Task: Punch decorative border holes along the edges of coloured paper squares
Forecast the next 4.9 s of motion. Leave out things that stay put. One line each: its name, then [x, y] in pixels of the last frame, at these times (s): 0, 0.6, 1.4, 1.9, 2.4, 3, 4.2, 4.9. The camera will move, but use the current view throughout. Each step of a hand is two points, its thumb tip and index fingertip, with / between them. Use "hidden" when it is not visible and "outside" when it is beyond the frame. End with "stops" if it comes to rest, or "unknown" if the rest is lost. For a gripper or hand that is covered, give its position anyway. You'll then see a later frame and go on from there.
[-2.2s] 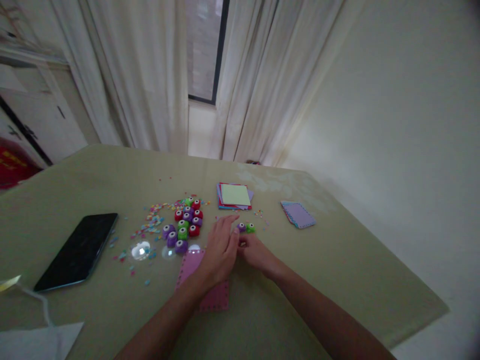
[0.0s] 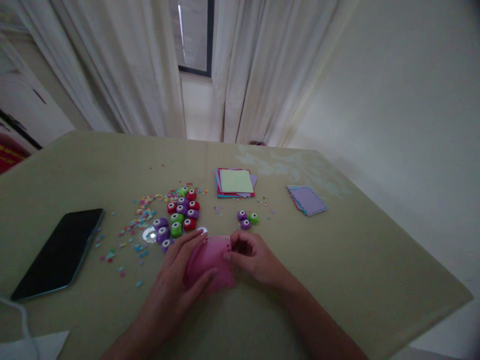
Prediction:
pink paper square with punched border: [210, 264] [217, 246] [229, 240] [314, 192] [308, 202] [297, 218] hidden [226, 273]
stack of punched coloured paper squares: [307, 200] [307, 200] [307, 200] [307, 200] [306, 204] [303, 211] [224, 256] [221, 269]
left hand: [211, 265]/[207, 237] [203, 254]/[203, 240] [204, 249]/[203, 255] [211, 255]/[209, 260] [210, 254]/[209, 264] [213, 270]/[212, 248] [217, 267]/[217, 251] [209, 272]/[215, 272]
right hand: [221, 257]/[228, 252] [241, 240]/[241, 233] [253, 224]/[256, 223] [321, 182]/[325, 186] unknown

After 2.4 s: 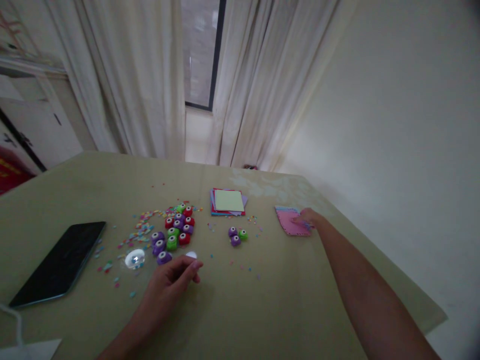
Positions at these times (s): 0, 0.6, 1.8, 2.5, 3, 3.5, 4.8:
pink paper square with punched border: [288, 218] [278, 231] hidden [215, 281] [222, 270] [220, 271] [218, 279]
stack of punched coloured paper squares: [289, 223] [284, 227] [214, 270] [210, 282] [210, 300] [208, 300] [218, 274]
left hand: [203, 261]/[200, 275] [204, 276]/[204, 258] [208, 276]/[209, 262] [201, 277]/[205, 281] [198, 314]/[211, 287] [201, 315]/[211, 290] [204, 283]/[210, 274]

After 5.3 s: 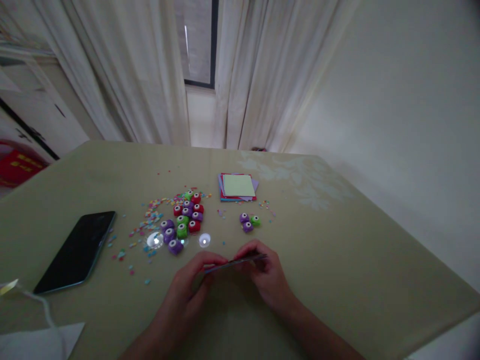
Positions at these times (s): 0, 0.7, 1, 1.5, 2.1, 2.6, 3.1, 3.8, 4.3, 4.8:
pink paper square with punched border: [234, 268] [236, 265] [237, 264] hidden hidden hidden hidden [305, 208] [289, 211] [238, 216]
stack of punched coloured paper squares: [234, 264] [235, 274] [237, 262] outside [216, 272] [299, 320] [213, 237] [307, 212] [291, 215] [240, 219]
left hand: [214, 271]/[225, 267] [218, 281]/[233, 268] [218, 272]/[222, 254] [236, 353]/[251, 351] [159, 335]/[165, 308] [170, 329]/[175, 309] unknown
right hand: [236, 263]/[239, 260] [233, 277]/[237, 258] [247, 254]/[244, 256] outside/[364, 333] [220, 278]/[223, 281] [318, 318]/[290, 308] [228, 229]/[223, 227] [302, 206]/[304, 207] [283, 204]/[286, 203] [245, 213]/[246, 203]

